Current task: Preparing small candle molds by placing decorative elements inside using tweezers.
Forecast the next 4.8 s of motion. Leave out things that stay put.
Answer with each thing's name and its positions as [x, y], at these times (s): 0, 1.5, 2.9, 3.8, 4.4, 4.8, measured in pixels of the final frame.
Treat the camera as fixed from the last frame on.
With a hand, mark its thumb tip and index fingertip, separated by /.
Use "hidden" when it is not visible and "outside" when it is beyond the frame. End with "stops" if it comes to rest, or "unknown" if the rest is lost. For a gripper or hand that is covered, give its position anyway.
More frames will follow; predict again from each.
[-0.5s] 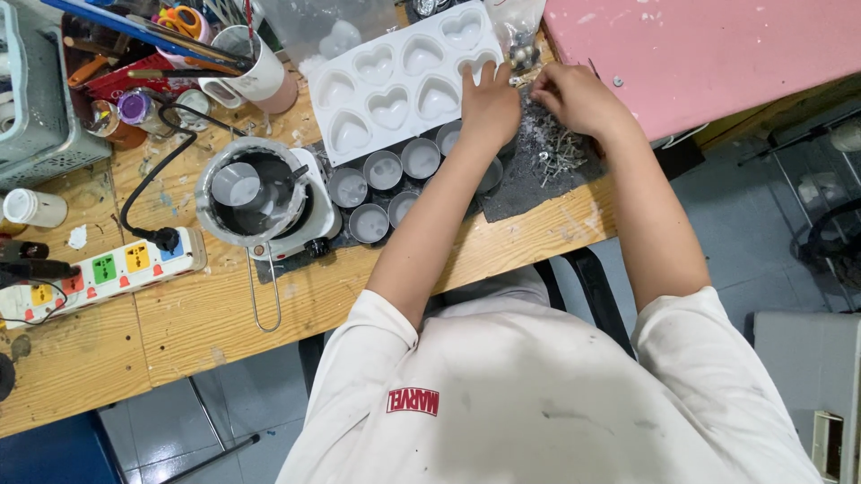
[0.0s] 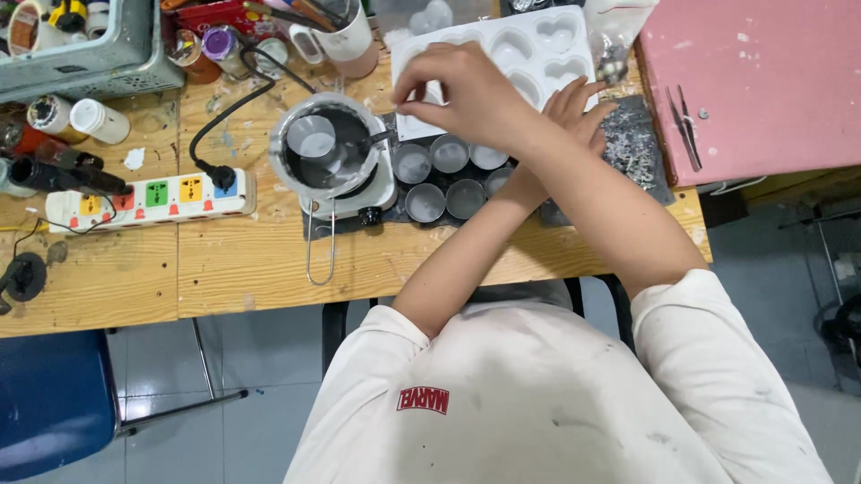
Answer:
left hand: [595, 134]/[609, 103] [570, 108]/[565, 81] [571, 104]/[581, 99] [563, 121]/[563, 114] [582, 111]/[582, 110] [580, 121]/[583, 123]
right hand: [402, 109]/[401, 97] [578, 94]/[578, 82] [594, 114]/[589, 101] [594, 114]/[592, 106] [610, 139]/[602, 129] [610, 141]/[605, 130]

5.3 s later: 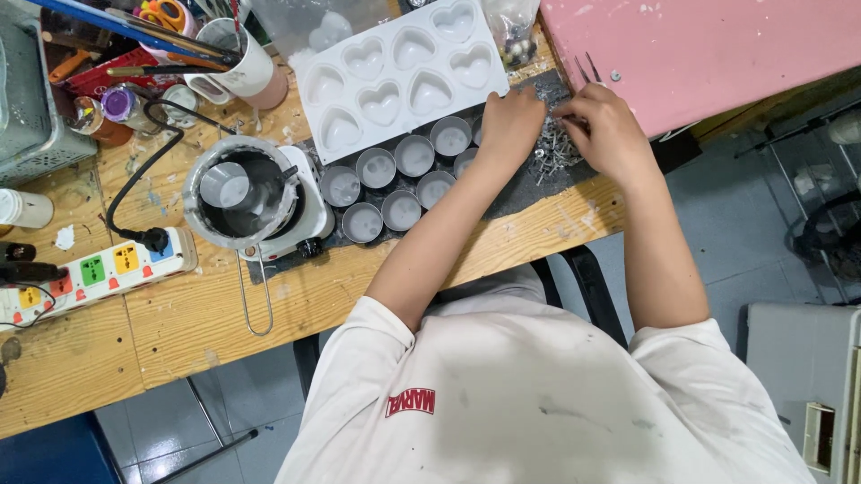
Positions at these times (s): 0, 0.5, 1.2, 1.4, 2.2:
small candle wick with metal tab: hidden [556, 113] [517, 141] [489, 148] [482, 174]
left hand: [528, 115]/[527, 116] [536, 125]/[537, 125] [421, 145]/[412, 137] [347, 145]/[342, 136] [483, 190]/[482, 163]
right hand: [564, 126]/[560, 114] [568, 122]/[564, 112] [527, 145]/[522, 133] [497, 156]/[491, 144] [505, 164]/[500, 153]

